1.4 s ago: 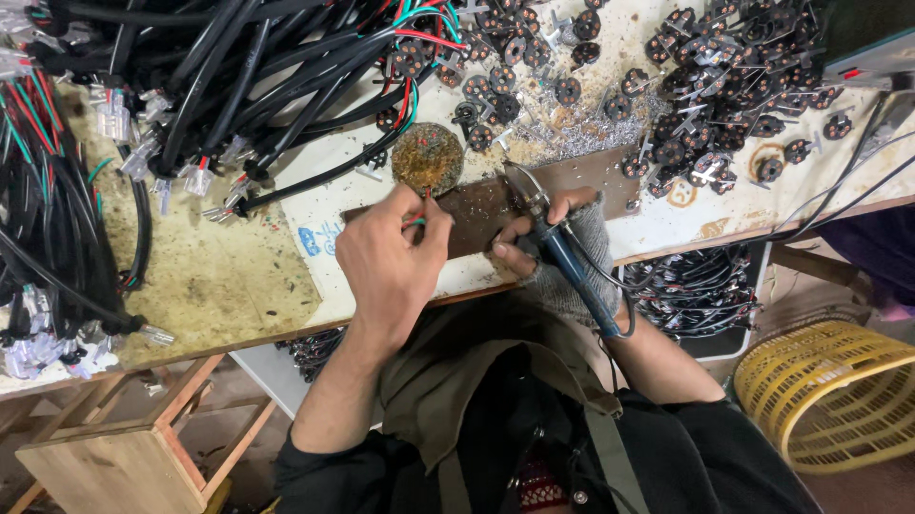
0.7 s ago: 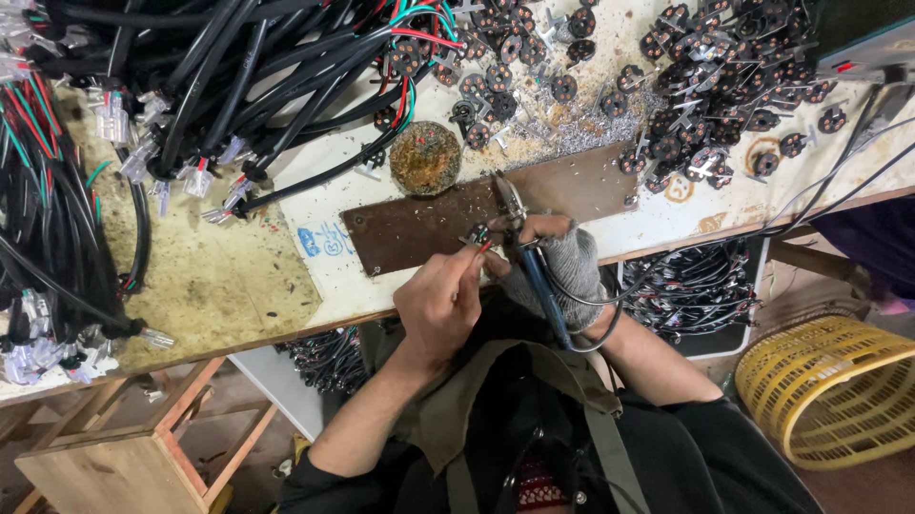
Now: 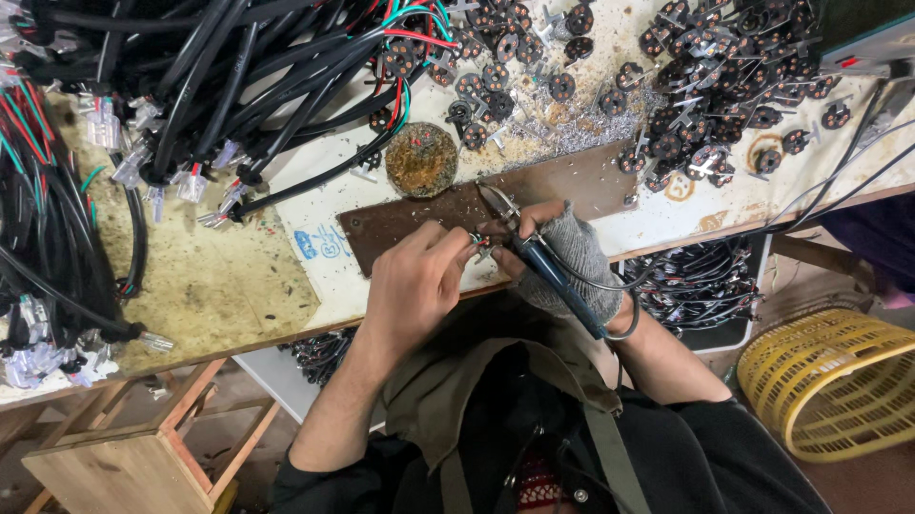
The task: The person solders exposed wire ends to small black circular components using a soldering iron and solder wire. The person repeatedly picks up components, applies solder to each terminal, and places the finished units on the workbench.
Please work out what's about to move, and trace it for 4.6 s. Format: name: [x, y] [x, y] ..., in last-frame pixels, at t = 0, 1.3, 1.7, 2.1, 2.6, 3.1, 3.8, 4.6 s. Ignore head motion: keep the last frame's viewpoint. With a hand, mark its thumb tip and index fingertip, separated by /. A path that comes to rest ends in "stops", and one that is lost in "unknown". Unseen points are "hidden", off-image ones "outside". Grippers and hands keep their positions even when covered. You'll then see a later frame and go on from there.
blue-handled soldering iron: [540, 260] [548, 261] [541, 256] [540, 259] [577, 290] [579, 296] stops
left hand: [463, 252]/[459, 252] [480, 244]/[465, 245] stops
right hand: [502, 250]/[527, 226] [505, 258]/[534, 235] [490, 252]/[528, 223] [491, 245]/[530, 225] [536, 266]/[561, 249] [542, 268]/[553, 264] [537, 273]/[551, 271] [536, 281]/[552, 272]

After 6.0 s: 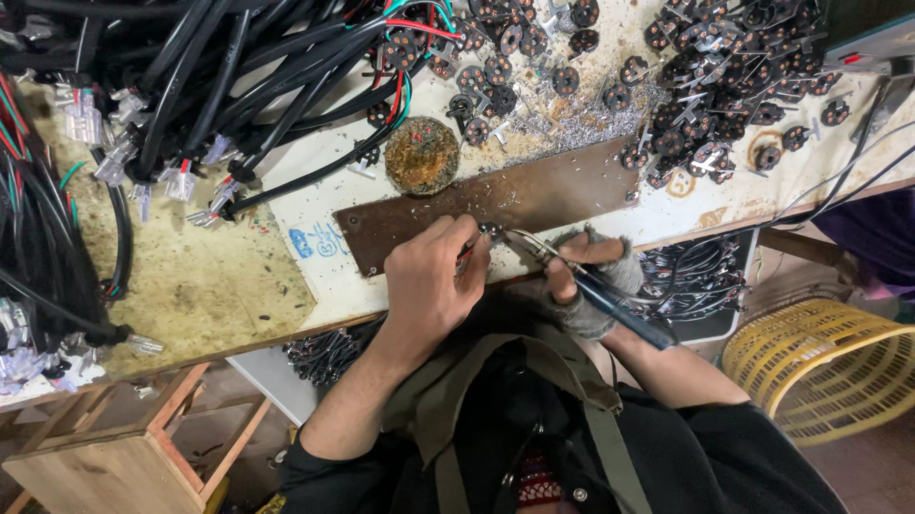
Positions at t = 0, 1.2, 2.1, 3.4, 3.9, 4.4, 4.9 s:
blue-handled soldering iron: [589, 288] [586, 84] [590, 241] [533, 233] [649, 211] [598, 189] [559, 208]
right hand: [552, 259]/[563, 257] [568, 41]/[606, 19] [598, 186]/[576, 198] [537, 178]/[541, 158] [605, 152]/[658, 148] [552, 143]/[609, 141] [574, 153]/[564, 166]

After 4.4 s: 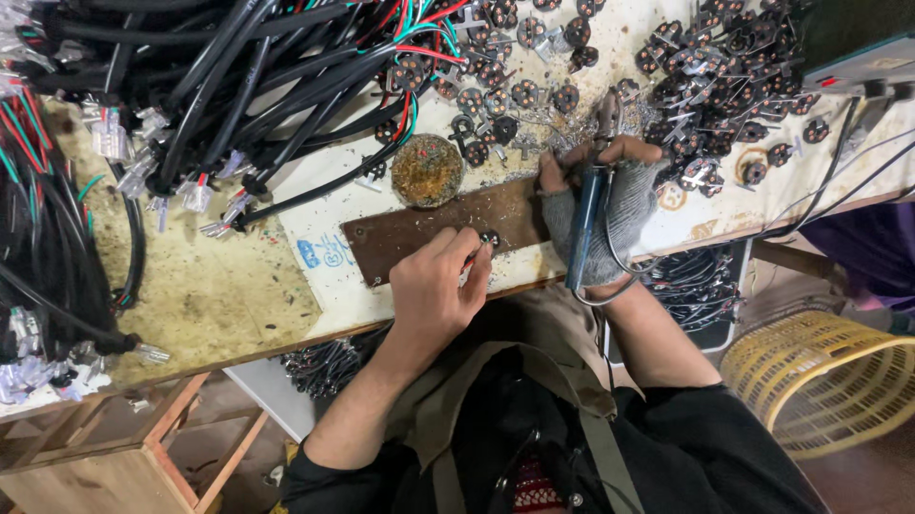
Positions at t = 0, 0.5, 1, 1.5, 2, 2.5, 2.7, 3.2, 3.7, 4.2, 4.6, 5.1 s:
blue-handled soldering iron: [590, 200] [554, 219] [560, 223] [594, 222] [568, 267] [557, 258] [563, 252] [563, 256] [565, 260] [562, 271] [563, 265] [566, 254]
black cable with red and green wires: [465, 270] [465, 267] [465, 267] [473, 264] [477, 264] [389, 294] hidden hidden hidden hidden hidden hidden
black cable with red and green wires: [40, 297] [40, 297] [40, 297] [40, 297] [40, 297] [40, 297] [40, 297] [20, 270] [486, 286] [452, 284] [460, 288] [466, 279]
small black circular component: [489, 240] [489, 240] [489, 240] [489, 240] [489, 240] [458, 247] hidden hidden hidden hidden hidden hidden
small black circular component: hidden hidden hidden hidden [484, 220] [490, 226] [475, 242] stops
left hand: [491, 249]/[474, 259] [488, 246]/[473, 256] [489, 247]/[475, 255] [490, 249]/[475, 257] [492, 249]/[473, 254] [404, 279]/[394, 267] [278, 220]/[218, 159] [52, 301]/[28, 304] [492, 302]/[484, 280] [468, 272]/[472, 244] [468, 268]/[481, 247] [477, 269]/[471, 257]
right hand: [547, 157]/[600, 155] [567, 166]/[558, 178] [548, 179]/[567, 175] [559, 178]/[609, 180] [546, 230]/[575, 216] [506, 245]/[548, 218] [540, 227]/[561, 212] [507, 243]/[555, 214] [513, 255]/[560, 223] [508, 254]/[554, 234] [504, 249]/[554, 230] [506, 247]/[554, 227]

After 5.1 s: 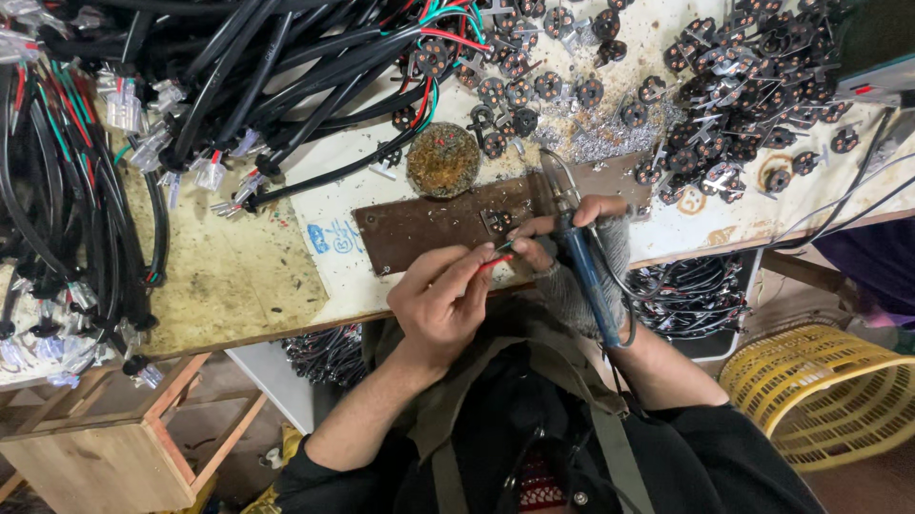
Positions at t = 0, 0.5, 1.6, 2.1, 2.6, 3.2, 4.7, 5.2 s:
blue-handled soldering iron: [578, 250] [562, 259] [558, 311] [572, 314] [579, 305] [572, 305] [559, 249] [558, 262]
black cable with red and green wires: [478, 268] [410, 236] [463, 258] [467, 259] [472, 254] [476, 250] [481, 247] [467, 253]
left hand: [489, 259]/[483, 247] [433, 209]/[424, 210] [492, 243]/[484, 240] [494, 251]/[485, 244] [496, 245]/[483, 243] [492, 241]/[481, 238] [494, 246]/[484, 239] [498, 257]/[489, 236]
right hand: [517, 240]/[567, 222] [516, 245]/[553, 226] [537, 283]/[551, 280] [540, 278]/[556, 273] [552, 278]/[555, 278] [546, 282]/[558, 268] [505, 235]/[543, 207] [513, 251]/[546, 228]

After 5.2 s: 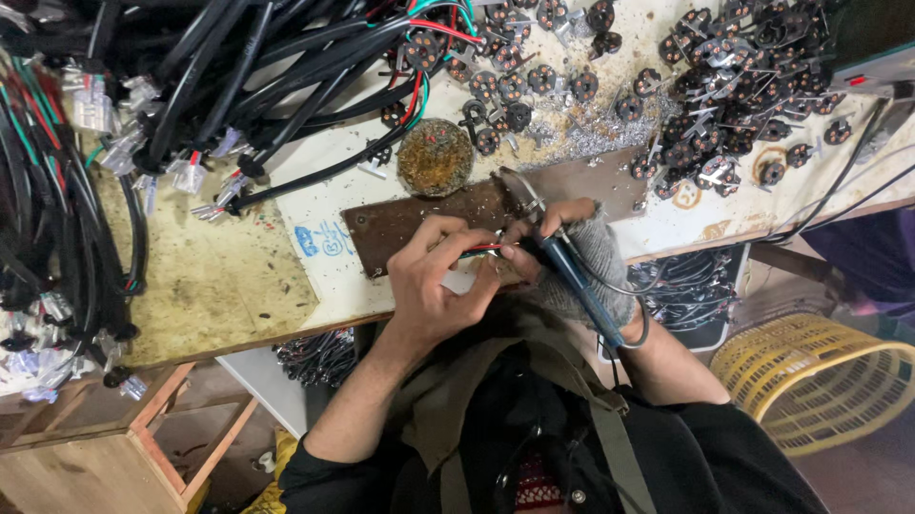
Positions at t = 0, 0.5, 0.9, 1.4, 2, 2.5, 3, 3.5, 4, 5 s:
blue-handled soldering iron: [559, 260] [565, 259] [565, 262] [558, 263] [541, 271] [543, 266] [544, 266] [581, 305] [550, 314] [574, 311]
black cable with red and green wires: [466, 253] [461, 257] [479, 268] [410, 225] [471, 252] [452, 265] [453, 261] [459, 259] [456, 258] [465, 256]
left hand: [498, 256]/[488, 234] [492, 245]/[483, 237] [487, 256]/[487, 244] [432, 198]/[423, 215] [474, 246]/[473, 255] [476, 263]/[467, 264] [479, 247]/[464, 250] stops
right hand: [512, 249]/[547, 225] [512, 236]/[549, 229] [512, 242]/[559, 231] [507, 243]/[551, 231] [493, 268]/[527, 245] [506, 255]/[527, 238] [502, 245]/[527, 233] [530, 276]/[548, 261] [527, 286]/[532, 286] [531, 278]/[544, 267]

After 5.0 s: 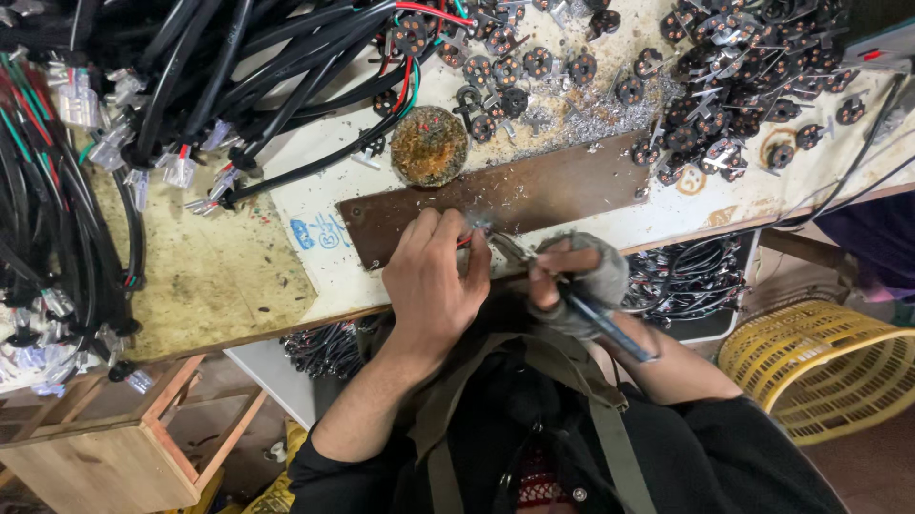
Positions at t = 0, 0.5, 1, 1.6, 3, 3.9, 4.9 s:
blue-handled soldering iron: [575, 300] [562, 305] [572, 296] [591, 284] [740, 114] [589, 251] [564, 252]
right hand: [531, 267]/[543, 255] [530, 273]/[537, 277] [536, 254]/[546, 254] [540, 259]/[555, 246] [688, 66]/[725, 51] [571, 208]/[567, 177] [508, 230]/[557, 194]

